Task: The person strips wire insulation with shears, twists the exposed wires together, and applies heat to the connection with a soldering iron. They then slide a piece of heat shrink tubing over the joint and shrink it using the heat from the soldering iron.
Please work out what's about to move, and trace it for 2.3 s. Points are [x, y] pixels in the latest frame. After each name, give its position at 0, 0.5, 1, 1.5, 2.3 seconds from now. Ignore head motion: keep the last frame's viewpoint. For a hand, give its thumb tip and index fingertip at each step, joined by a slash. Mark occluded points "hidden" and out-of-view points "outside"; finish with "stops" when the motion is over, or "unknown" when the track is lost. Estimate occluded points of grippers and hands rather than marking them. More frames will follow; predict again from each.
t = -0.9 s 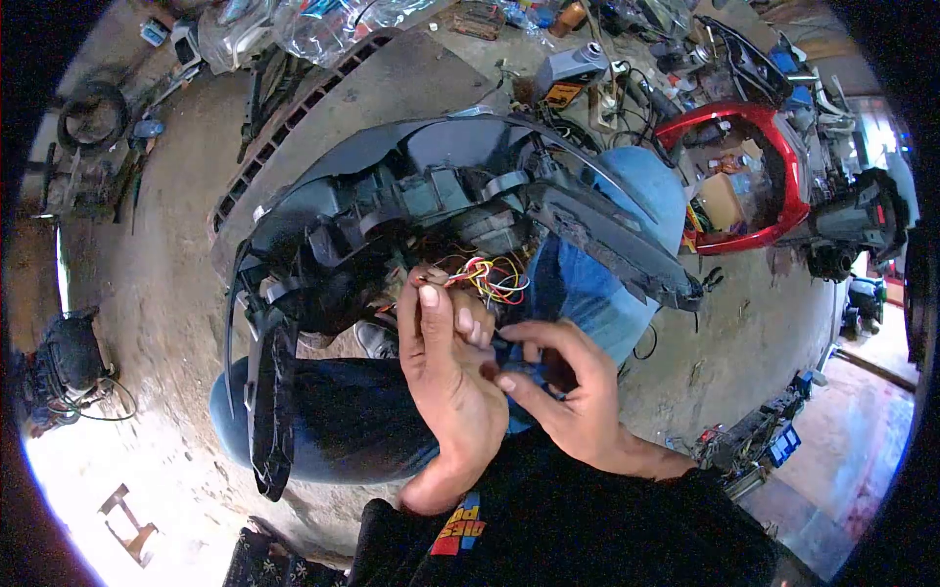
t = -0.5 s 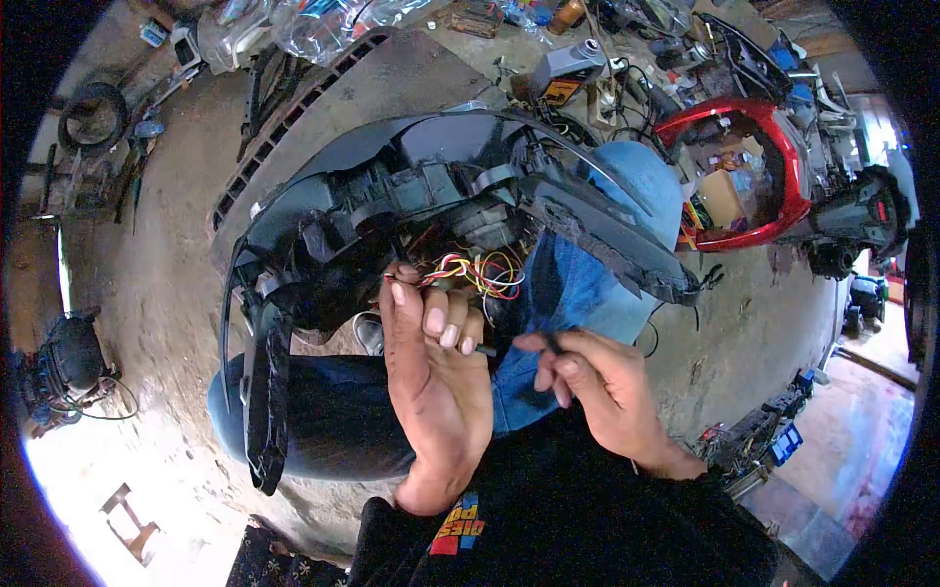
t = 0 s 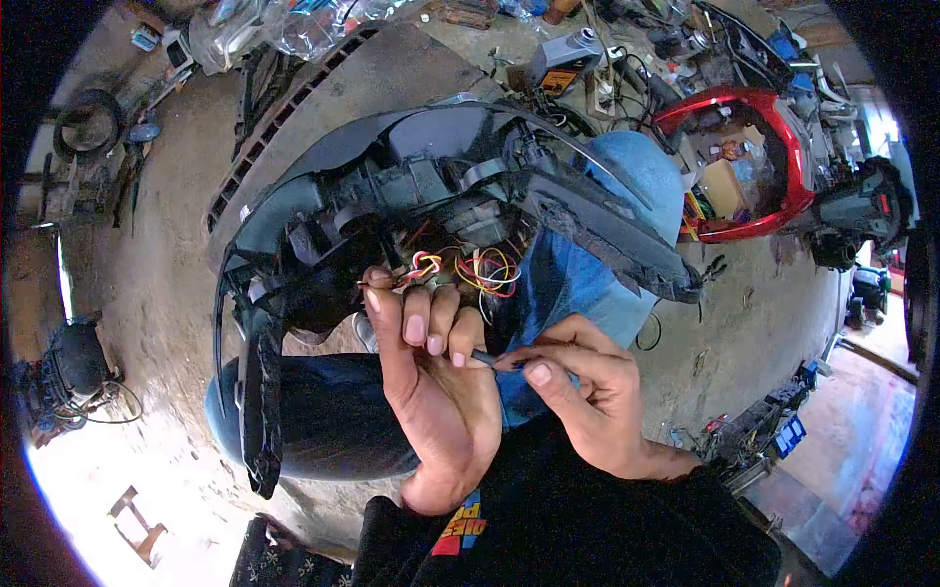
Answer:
right hand: [523, 375]/[511, 353] [505, 376]/[504, 350] [506, 370]/[505, 345] [504, 362]/[506, 336] [502, 370]/[506, 334]

